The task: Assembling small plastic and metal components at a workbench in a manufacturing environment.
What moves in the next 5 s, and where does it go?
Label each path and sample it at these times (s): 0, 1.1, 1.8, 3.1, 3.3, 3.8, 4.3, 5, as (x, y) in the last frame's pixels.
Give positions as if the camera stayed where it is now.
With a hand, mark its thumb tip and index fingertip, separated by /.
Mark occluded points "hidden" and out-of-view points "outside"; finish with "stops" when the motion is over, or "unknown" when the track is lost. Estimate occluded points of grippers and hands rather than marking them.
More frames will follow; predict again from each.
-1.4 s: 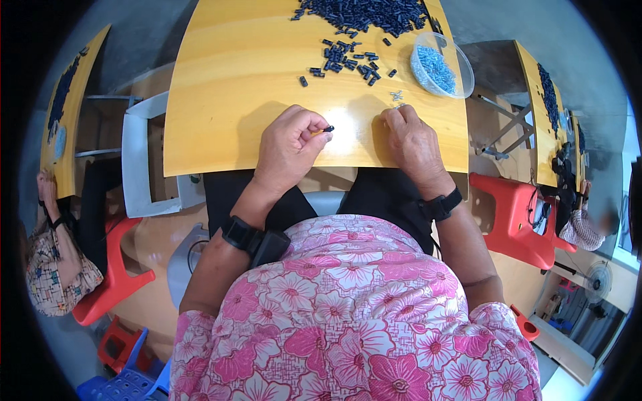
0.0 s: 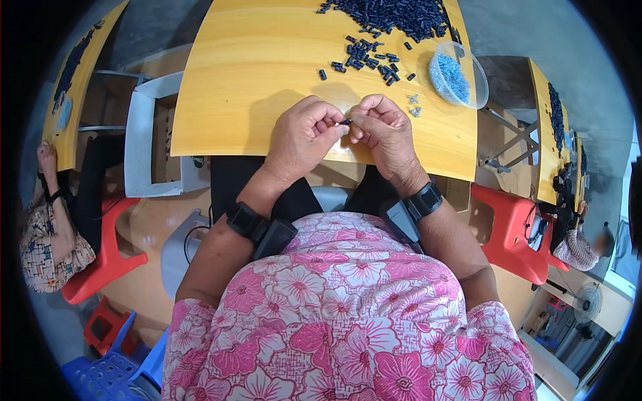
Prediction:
right hand: (356, 118)/(360, 110) (354, 125)/(349, 111) (353, 130)/(346, 117) (351, 126)/(345, 115) (353, 127)/(346, 115) (355, 124)/(349, 113) (349, 133)/(345, 116) (397, 53)/(394, 53)

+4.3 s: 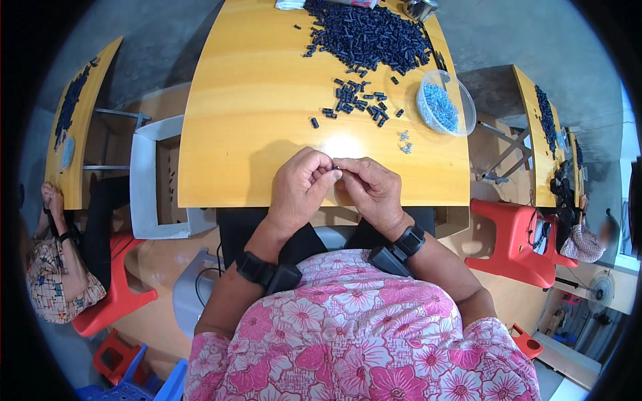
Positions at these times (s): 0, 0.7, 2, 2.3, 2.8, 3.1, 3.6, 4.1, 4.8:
dark blue plastic shell: (335, 167) (341, 173) (341, 174) (340, 174) (340, 173) (339, 175) (341, 176) (341, 176) (314, 112)
left hand: (336, 173)/(328, 172) (339, 178)/(333, 176) (339, 180)/(334, 178) (338, 179)/(335, 178) (340, 178)/(334, 177) (339, 180)/(334, 178) (339, 181)/(334, 179) (340, 182)/(336, 178) (308, 118)/(302, 113)
right hand: (344, 175)/(339, 160) (383, 88)/(380, 88) (375, 85)/(372, 83) (375, 86)/(373, 82) (374, 86)/(374, 82) (382, 68)/(379, 66) (381, 63)/(372, 64) (382, 79)/(375, 78) (370, 78)/(366, 74)

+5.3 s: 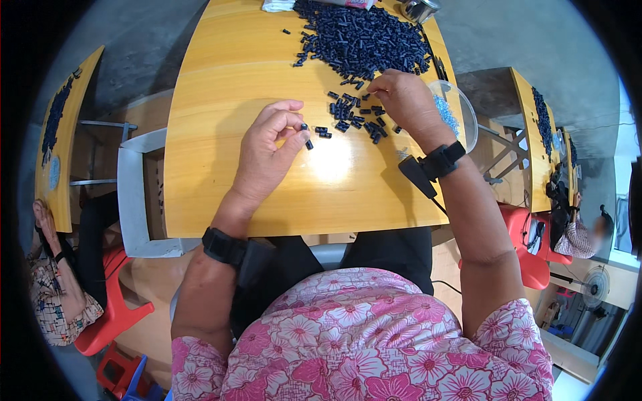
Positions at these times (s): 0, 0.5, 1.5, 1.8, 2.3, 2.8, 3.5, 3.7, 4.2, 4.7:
dark blue plastic piece with stem: hidden hidden (371, 92) (380, 101) hidden hidden hidden hidden hidden hidden
right hand: (380, 89)/(373, 87) (375, 91)/(372, 91) (374, 103)/(374, 107) (385, 109)/(382, 111) (246, 263)/(230, 258) (371, 108)/(369, 111) (371, 104)/(371, 107) (369, 101)/(372, 101) (370, 100)/(371, 102) (368, 95)/(370, 96)

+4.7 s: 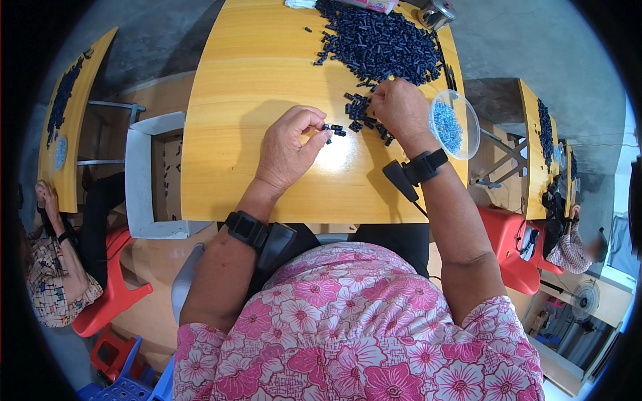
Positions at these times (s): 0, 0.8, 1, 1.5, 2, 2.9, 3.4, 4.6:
dark blue plastic shell: (326, 126) (326, 126) (327, 126) (327, 125) (321, 120) (321, 154) (334, 170) (337, 171)
small dark blue plastic piece: hidden hidden hidden hidden (380, 97) (363, 157) (338, 164) (338, 164)
right hand: (381, 97)/(382, 97) (383, 99)/(378, 91) (380, 100)/(375, 93) (379, 101)/(379, 98) (385, 99)/(382, 93) (366, 160)/(359, 152) (344, 162)/(334, 157) (343, 163)/(334, 158)

